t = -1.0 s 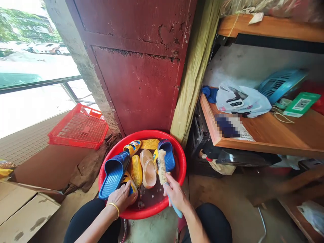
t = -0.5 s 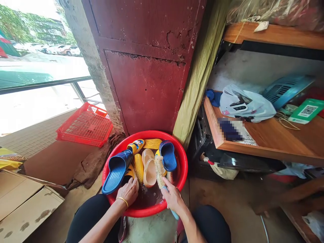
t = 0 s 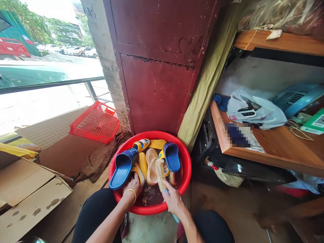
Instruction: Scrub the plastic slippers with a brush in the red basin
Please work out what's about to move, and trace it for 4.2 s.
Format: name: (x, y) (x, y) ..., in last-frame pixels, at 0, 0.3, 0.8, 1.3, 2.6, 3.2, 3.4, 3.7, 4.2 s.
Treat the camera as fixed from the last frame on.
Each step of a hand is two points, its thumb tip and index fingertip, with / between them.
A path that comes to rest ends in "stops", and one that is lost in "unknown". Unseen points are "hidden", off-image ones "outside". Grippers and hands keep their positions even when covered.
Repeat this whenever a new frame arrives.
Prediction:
scrub brush with light blue handle: (163, 182) (163, 180) (172, 175) (164, 183) (148, 193) (158, 190) (160, 172) (162, 167) (167, 161)
yellow cartoon child's slide: (138, 174) (137, 170) (151, 165) (151, 172) (138, 166) (146, 173) (145, 172) (143, 171) (142, 156)
left hand: (140, 189)/(136, 174) (142, 178)/(141, 173) (149, 186)/(156, 173) (152, 178)/(151, 175) (139, 175)/(141, 174) (148, 183)/(147, 176) unknown
right hand: (163, 190)/(162, 181) (162, 189)/(162, 179) (170, 178)/(173, 172) (164, 192)/(166, 184) (146, 196)/(146, 187) (163, 206)/(157, 192) (164, 183)/(161, 173) (164, 175)/(162, 166) (167, 166)/(166, 160)

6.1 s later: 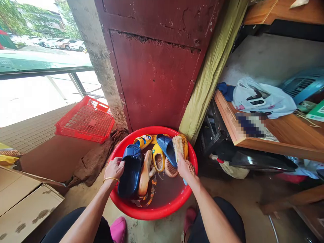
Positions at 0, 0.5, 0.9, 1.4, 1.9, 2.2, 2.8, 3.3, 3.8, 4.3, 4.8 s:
scrub brush with light blue handle: (179, 153) (152, 178) (157, 179) (158, 158) (163, 153) (166, 158) (149, 174) (147, 184) (176, 143) (165, 147) (182, 147)
blue slipper: (130, 171) (144, 162) (150, 164) (146, 164) (145, 173) (140, 167) (137, 157) (126, 149) (160, 147) (153, 142) (175, 146)
left hand: (124, 161)/(124, 161) (145, 156)/(142, 152) (148, 162)/(145, 155) (145, 167)/(145, 157) (144, 166)/(145, 157) (139, 160)/(137, 154) (138, 155)/(135, 153) (128, 148)/(125, 148) (162, 160)/(161, 157) (157, 160)/(156, 153) (149, 177)/(144, 164)
right hand: (181, 162)/(180, 154) (159, 188)/(152, 177) (153, 174)/(147, 170) (169, 175)/(161, 164) (171, 169)/(166, 158) (170, 170)/(166, 161) (162, 186)/(155, 175) (163, 196)/(153, 187) (173, 164)/(176, 149) (157, 169)/(169, 148) (181, 163)/(186, 149)

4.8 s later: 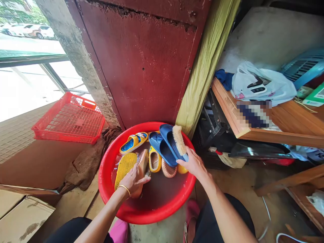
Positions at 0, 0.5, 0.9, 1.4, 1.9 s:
scrub brush with light blue handle: (180, 142) (161, 154) (154, 153) (154, 153) (142, 186)
beige slipper with brown tread: (140, 173) (137, 166) (141, 165) (127, 171) (130, 165)
left hand: (147, 177)/(140, 163) (135, 167)/(131, 158) (136, 176)/(132, 157) (120, 176)/(111, 163) (133, 168)/(132, 165)
right hand: (180, 159)/(184, 144) (168, 169)/(166, 153) (165, 169)/(158, 162) (162, 165)/(158, 157) (153, 200)/(144, 194)

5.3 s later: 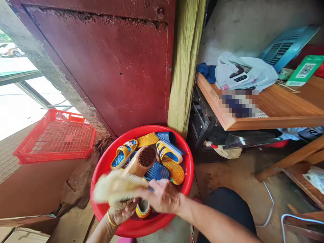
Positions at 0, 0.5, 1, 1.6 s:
scrub brush with light blue handle: (124, 188) (152, 151) (169, 139) (145, 179)
beige slipper with brown tread: hidden (132, 186) (140, 161) (156, 152)
large yellow slipper with textured sole: (112, 183) (112, 183) (112, 183) (123, 191)
right hand: (149, 192)/(137, 185) (162, 171)/(155, 160) (171, 157)/(170, 143) (160, 192)/(151, 182)

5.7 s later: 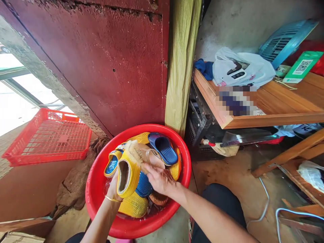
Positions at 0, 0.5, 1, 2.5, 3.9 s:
scrub brush with light blue handle: (139, 155) (145, 153) (158, 142) (164, 149) (154, 176)
yellow child's clog: (128, 175) (124, 174) (125, 165) (152, 156) (152, 156)
left hand: (125, 163)/(131, 163) (120, 165)/(127, 162) (116, 156)/(124, 154) unknown
right hand: (149, 176)/(142, 165) (156, 172)/(148, 162) (167, 159)/(162, 149) (170, 165)/(166, 154) (171, 186)/(159, 180)

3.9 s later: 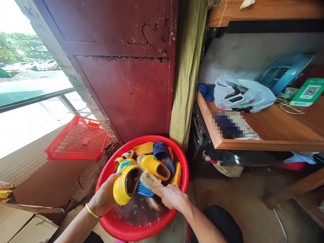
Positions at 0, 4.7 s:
scrub brush with light blue handle: (153, 184) (134, 168)
right hand: (166, 197)/(156, 189) (152, 179)/(145, 168)

